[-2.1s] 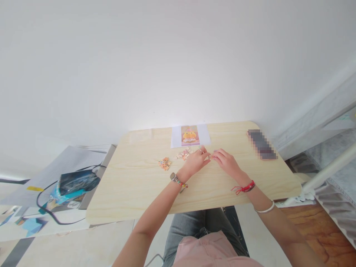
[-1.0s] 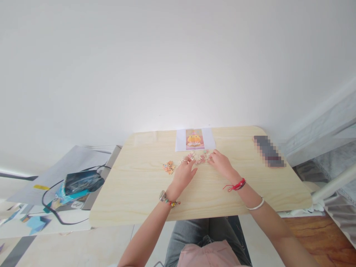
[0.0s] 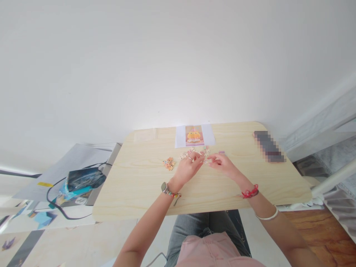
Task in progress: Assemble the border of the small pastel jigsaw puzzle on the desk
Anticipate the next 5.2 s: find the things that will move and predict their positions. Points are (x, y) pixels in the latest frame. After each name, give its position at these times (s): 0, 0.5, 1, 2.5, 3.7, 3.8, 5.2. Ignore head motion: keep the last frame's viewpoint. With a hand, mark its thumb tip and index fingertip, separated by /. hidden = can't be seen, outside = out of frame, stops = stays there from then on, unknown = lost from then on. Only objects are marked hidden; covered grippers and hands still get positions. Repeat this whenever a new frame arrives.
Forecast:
small pastel puzzle piece: (209, 159) (203, 162) (202, 163) hidden hidden hidden hidden
left hand: (201, 164)/(204, 159) (200, 165)/(202, 161) (200, 166)/(201, 163) (189, 161)/(190, 156) (202, 162)/(202, 163) (201, 162)/(202, 162) (206, 152)/(206, 152)
right hand: (208, 164)/(207, 162) (207, 163)/(206, 165) (207, 163)/(206, 166) (205, 157)/(202, 156) (209, 161)/(208, 162) (209, 161)/(208, 163) (227, 153)/(224, 153)

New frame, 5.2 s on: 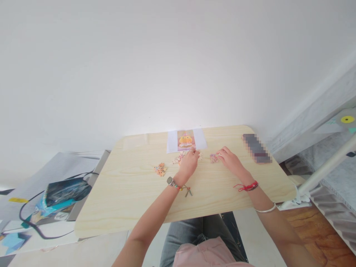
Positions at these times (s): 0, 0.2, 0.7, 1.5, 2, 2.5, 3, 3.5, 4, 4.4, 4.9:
small pastel puzzle piece: hidden hidden hidden (195, 163) (203, 161) (217, 157) hidden hidden hidden hidden hidden
left hand: (198, 157)/(198, 156) (180, 160)/(182, 158) (186, 166)/(187, 163) (193, 164)/(193, 165) (201, 161)/(201, 162) (198, 157)/(198, 156) (183, 162)/(184, 160) (190, 161)/(192, 160) (197, 162)/(198, 163) (200, 157)/(200, 156) (195, 161)/(196, 160)
right hand: (218, 156)/(215, 157) (204, 158)/(202, 158) (197, 160)/(198, 160) (200, 164)/(199, 165) (208, 160)/(205, 162) (221, 157)/(218, 158) (199, 152)/(199, 155) (196, 161)/(196, 159) (203, 163)/(202, 161) (214, 156)/(213, 154) (209, 155)/(207, 156)

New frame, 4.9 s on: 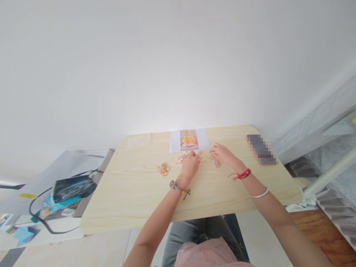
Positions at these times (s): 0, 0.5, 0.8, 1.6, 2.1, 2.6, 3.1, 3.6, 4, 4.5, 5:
small pastel puzzle piece: hidden hidden (203, 160) (201, 160) (188, 165) hidden hidden hidden hidden hidden hidden
left hand: (198, 161)/(199, 160) (198, 165)/(199, 163) (201, 164)/(199, 161) (197, 163)/(197, 164) (183, 167)/(184, 169) (154, 167)/(156, 166) (177, 164)/(178, 163) (191, 165)/(192, 164) (193, 167)/(194, 166) (192, 167)/(193, 167) (196, 165)/(196, 166)
right hand: (212, 155)/(210, 156) (205, 160)/(206, 163) (205, 158)/(203, 161) (205, 160)/(202, 162) (191, 166)/(189, 167) unknown

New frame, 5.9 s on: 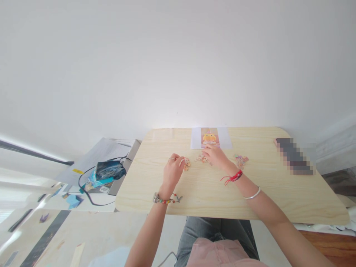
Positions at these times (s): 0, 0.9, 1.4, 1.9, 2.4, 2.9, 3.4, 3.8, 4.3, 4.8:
small pastel puzzle piece: hidden hidden hidden (221, 155) (220, 155) (217, 156) (244, 153) hidden hidden hidden
left hand: (184, 161)/(185, 159) (216, 158)/(217, 158) (221, 161)/(220, 162) (219, 155)/(219, 156) (216, 155)/(217, 157) (215, 157)/(215, 157) (227, 155)/(228, 155) (211, 160)/(211, 160) (216, 158)/(217, 159) (217, 155)/(219, 157)

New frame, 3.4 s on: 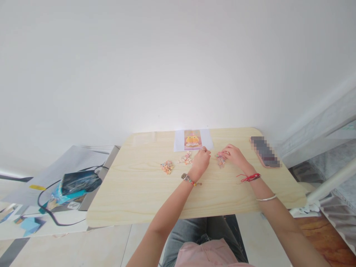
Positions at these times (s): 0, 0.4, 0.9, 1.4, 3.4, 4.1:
left hand: (209, 156)/(210, 156) (193, 162)/(195, 162) (199, 159)/(200, 161) (200, 157)/(201, 159) (186, 161)/(188, 160) (200, 157)/(201, 157)
right hand: (222, 153)/(222, 156) (212, 157)/(209, 157) (206, 162)/(206, 162) (209, 158)/(208, 161) unknown

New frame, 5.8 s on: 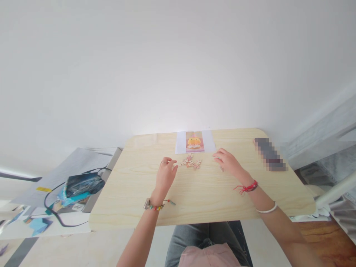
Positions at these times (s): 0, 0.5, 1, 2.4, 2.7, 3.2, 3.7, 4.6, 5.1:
small pastel puzzle piece: hidden hidden hidden hidden hidden (196, 162) (201, 163) (202, 165) (220, 159)
left hand: (177, 165)/(179, 163) (187, 167)/(190, 165) (199, 163)/(201, 159) (184, 164)/(182, 160) (189, 166)/(188, 162) (194, 165)/(195, 162) (200, 165)/(201, 163) (200, 168)/(201, 164) (197, 168)/(197, 162)
right hand: (216, 159)/(213, 158) (202, 158)/(203, 160) (205, 158)/(205, 161) (215, 162)/(213, 162) (200, 163)/(200, 165) (200, 162)/(199, 165) (203, 165)/(200, 159) (204, 165)/(203, 167) (223, 159)/(220, 161)

